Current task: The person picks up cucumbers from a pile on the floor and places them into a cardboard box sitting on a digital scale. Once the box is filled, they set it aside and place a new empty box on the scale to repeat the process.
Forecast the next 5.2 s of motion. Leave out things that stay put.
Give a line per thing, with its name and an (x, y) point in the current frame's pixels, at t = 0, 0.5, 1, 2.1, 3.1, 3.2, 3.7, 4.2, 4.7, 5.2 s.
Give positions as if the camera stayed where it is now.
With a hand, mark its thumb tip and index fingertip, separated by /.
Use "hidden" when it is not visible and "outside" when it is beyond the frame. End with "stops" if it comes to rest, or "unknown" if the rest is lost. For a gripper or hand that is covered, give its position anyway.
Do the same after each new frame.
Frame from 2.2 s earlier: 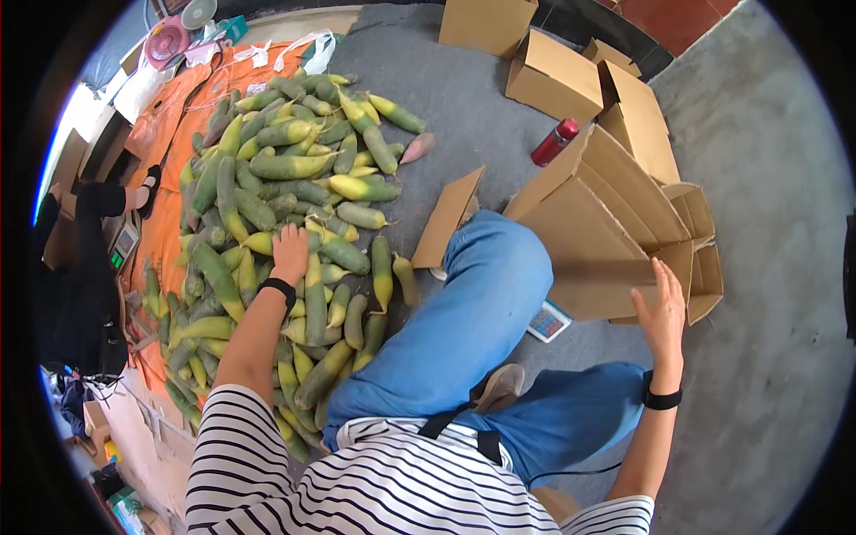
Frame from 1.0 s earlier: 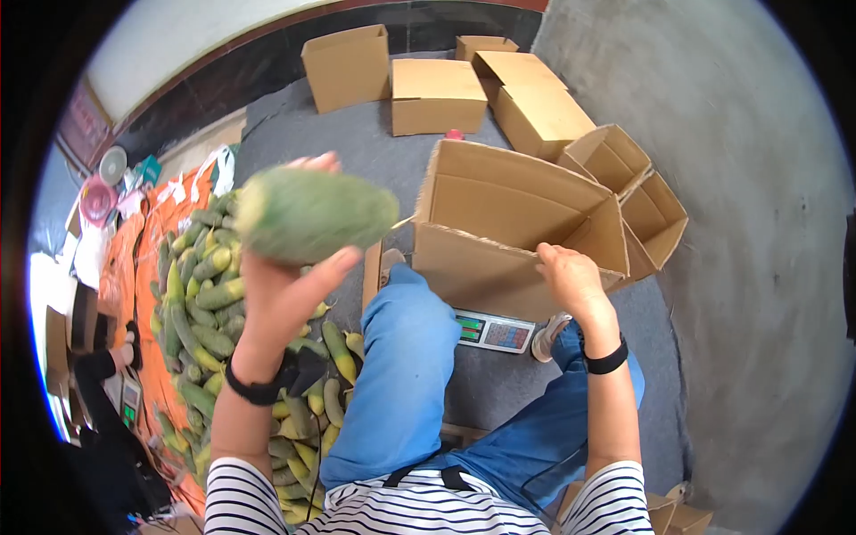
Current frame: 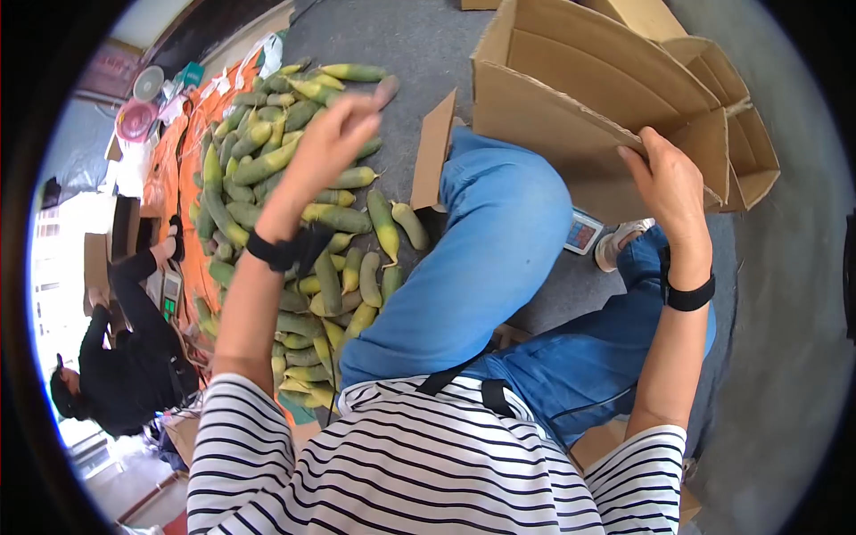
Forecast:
tapered green cucumber with yellow tip: (328, 281) (323, 261) (343, 181) hidden hidden hidden hidden hidden hidden hidden
long yellow-green cucumber: (357, 325) (357, 325) (357, 325) (360, 329) (502, 50) (591, 51) hidden hidden hidden hidden
stubby brownish-green cucumber: hidden hidden (336, 301) (336, 301) (336, 301) (336, 301) (336, 301) (336, 301) (335, 300) (330, 201)
left hand: (376, 132)/(373, 118) (344, 292)/(326, 286) (336, 228)/(332, 215) (351, 346)/(343, 337) (449, 105)/(464, 24) (531, 71)/(559, 6) (395, 140)/(396, 114) (332, 325)/(324, 309) (346, 300)/(349, 285) (341, 217)/(319, 184)
right hand: (625, 150)/(648, 156) (613, 135)/(647, 145) (618, 141)/(648, 150) (613, 133)/(650, 145) (626, 152)/(649, 156) (625, 160)/(646, 162) (626, 156)/(648, 160) (621, 144)/(645, 144) stops

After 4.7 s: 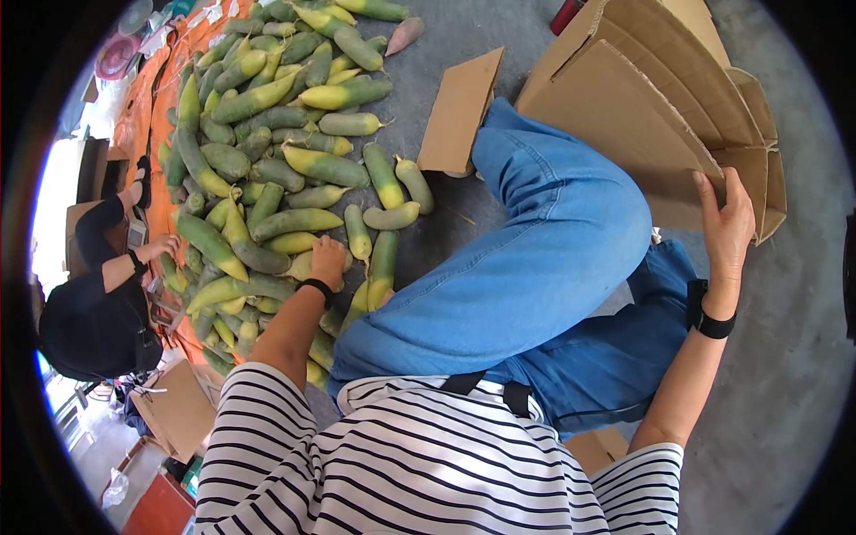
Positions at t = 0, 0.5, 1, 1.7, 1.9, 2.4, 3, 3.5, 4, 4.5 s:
stubby brownish-green cucumber: (320, 262) (350, 157) (753, 125) hidden hidden hidden hidden hidden hidden hidden
straight green and yellow cucumber: (383, 267) (383, 267) (383, 267) (383, 267) (386, 261) (342, 239) hidden hidden hidden hidden
curved pale green cucumber: (391, 218) (391, 218) (391, 218) (391, 218) (391, 218) (391, 218) (391, 218) (391, 218) (399, 222) outside
left hand: (332, 262)/(336, 245) (364, 179)/(336, 132) (734, 106)/(748, 60) (394, 268)/(370, 251) (398, 266)/(373, 248) (338, 236)/(315, 212) (557, 62)/(539, 51) (378, 235)/(374, 219) (409, 238)/(407, 215) (593, 0)/outside

